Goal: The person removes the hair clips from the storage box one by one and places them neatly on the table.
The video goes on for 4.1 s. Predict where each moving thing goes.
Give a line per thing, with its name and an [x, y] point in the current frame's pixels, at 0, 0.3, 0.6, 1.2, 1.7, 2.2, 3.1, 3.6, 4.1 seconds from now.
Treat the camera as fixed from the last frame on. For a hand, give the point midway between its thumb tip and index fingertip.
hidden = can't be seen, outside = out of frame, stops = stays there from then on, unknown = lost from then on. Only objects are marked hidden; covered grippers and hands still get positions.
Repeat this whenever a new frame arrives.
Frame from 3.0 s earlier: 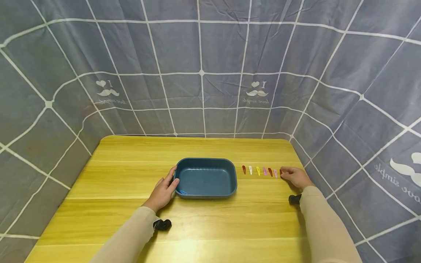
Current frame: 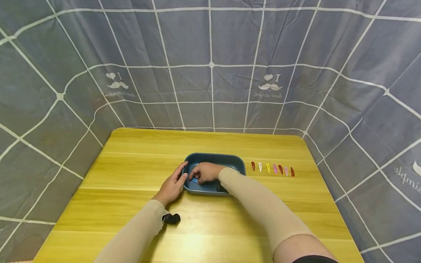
blue hair clip: [194, 180] [194, 180] [195, 177] [213, 155] [241, 155] [268, 159] [300, 172] stops
right hand: [191, 183] [190, 183] [190, 177] [207, 155] [236, 154] [265, 157] [298, 170] [297, 173] [296, 173]

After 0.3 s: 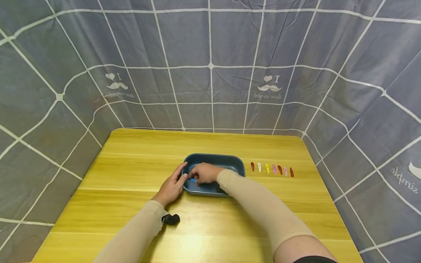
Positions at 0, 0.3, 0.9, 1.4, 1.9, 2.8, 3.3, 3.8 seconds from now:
blue hair clip: [193, 180] [195, 177] [213, 155] [241, 156] [268, 159] [299, 172] stops
right hand: [190, 183] [190, 177] [206, 155] [235, 155] [264, 158] [297, 170] [296, 173] [295, 174]

